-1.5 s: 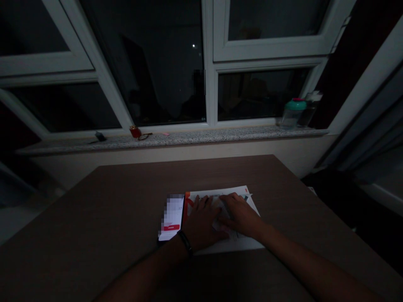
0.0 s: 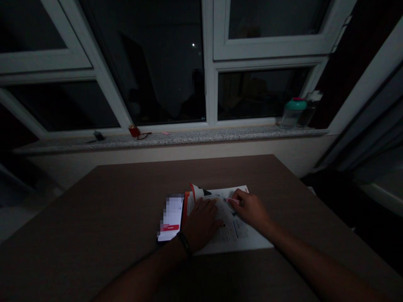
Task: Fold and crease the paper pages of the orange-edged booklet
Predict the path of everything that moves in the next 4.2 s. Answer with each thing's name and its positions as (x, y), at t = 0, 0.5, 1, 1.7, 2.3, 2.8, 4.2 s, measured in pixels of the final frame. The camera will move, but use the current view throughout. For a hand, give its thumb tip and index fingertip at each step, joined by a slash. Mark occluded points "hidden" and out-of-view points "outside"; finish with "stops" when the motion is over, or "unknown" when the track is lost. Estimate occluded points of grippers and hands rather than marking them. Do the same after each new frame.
left hand: (222, 222)/(221, 209) (222, 222)/(223, 209) (227, 231)/(224, 215) (229, 236)/(227, 213) (230, 238)/(226, 213) (231, 244)/(227, 213) (225, 233)/(225, 211)
right hand: (230, 200)/(235, 204) (226, 199)/(232, 204) (229, 200)/(226, 191) (227, 204)/(228, 202) (227, 205)/(229, 203) (228, 214)/(231, 211) (227, 214)/(230, 211)

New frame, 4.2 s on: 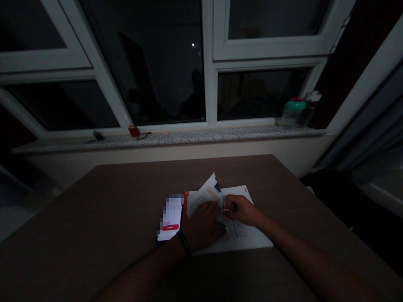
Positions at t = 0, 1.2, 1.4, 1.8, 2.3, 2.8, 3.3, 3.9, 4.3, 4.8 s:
left hand: (224, 233)/(224, 211) (224, 230)/(221, 207) (223, 230)/(220, 207) (226, 231)/(221, 208) (224, 229)/(218, 205) (223, 228)/(217, 203) (224, 230)/(217, 204) (218, 222)/(218, 206) stops
right hand: (226, 214)/(229, 211) (225, 214)/(229, 212) (225, 211)/(228, 209) (226, 219)/(229, 216) (225, 217)/(228, 214) (223, 215)/(227, 213) (224, 217)/(227, 214) (225, 226)/(229, 220) stops

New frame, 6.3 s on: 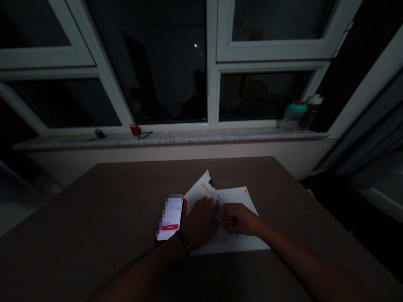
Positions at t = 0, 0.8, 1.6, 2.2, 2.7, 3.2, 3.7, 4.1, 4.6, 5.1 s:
right hand: (227, 225)/(230, 224) (227, 217)/(226, 218) (226, 218)/(227, 217) (226, 227)/(227, 225) (226, 219)/(226, 219) (226, 213)/(226, 214) (226, 210)/(226, 211) (226, 221)/(226, 221) (225, 215)/(225, 214) (225, 209)/(226, 209)

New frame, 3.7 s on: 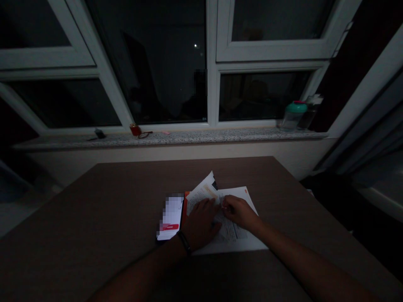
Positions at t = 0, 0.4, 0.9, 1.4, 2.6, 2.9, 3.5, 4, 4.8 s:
loose printed paper page: (206, 204) (206, 204) (206, 207) (206, 209) (206, 210) (207, 211) (207, 219) (207, 219) (205, 230)
left hand: (219, 224)/(221, 207) (220, 224)/(221, 207) (220, 225)/(223, 210) (222, 226)/(223, 208) (224, 229)/(223, 208) (225, 227)/(223, 209) (221, 226)/(222, 213) (221, 225)/(222, 213) (220, 223)/(219, 220)
right hand: (226, 210)/(226, 211) (227, 222)/(226, 221) (225, 215)/(225, 214) (226, 209)/(227, 209) (225, 222)/(226, 221) (225, 210)/(226, 210) (225, 210)/(226, 211) stops

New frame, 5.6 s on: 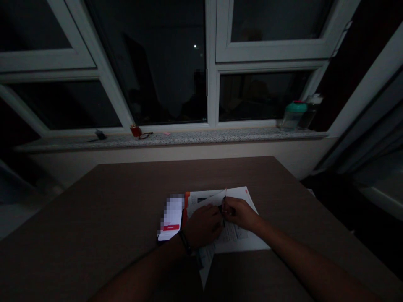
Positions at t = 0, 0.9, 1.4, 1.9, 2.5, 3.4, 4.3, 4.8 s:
loose printed paper page: (203, 235) (204, 235) (204, 235) (203, 235) (201, 238) (200, 239) (198, 243) (196, 246)

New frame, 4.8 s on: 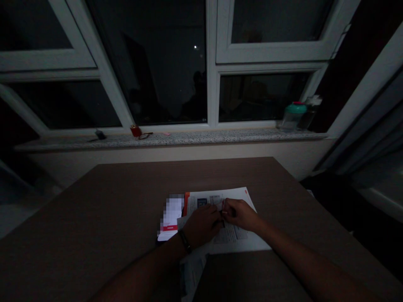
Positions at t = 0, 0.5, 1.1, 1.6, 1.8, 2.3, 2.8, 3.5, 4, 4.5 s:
left hand: (221, 224)/(220, 223) (220, 223)/(221, 222) (219, 223)/(223, 220) (219, 224)/(220, 223) (219, 223)/(220, 224) (219, 224)/(226, 218) (220, 224)/(224, 219) (221, 226)/(225, 215) (221, 226)/(226, 213) (220, 223)/(222, 223)
right hand: (227, 216)/(228, 215) (227, 205)/(229, 206) (231, 199)/(233, 200) (227, 215)/(228, 218) (229, 205)/(230, 209) (228, 209)/(229, 212) (230, 205)/(229, 209) (231, 202)/(232, 205) (231, 200)/(232, 203) (226, 213)/(226, 216)

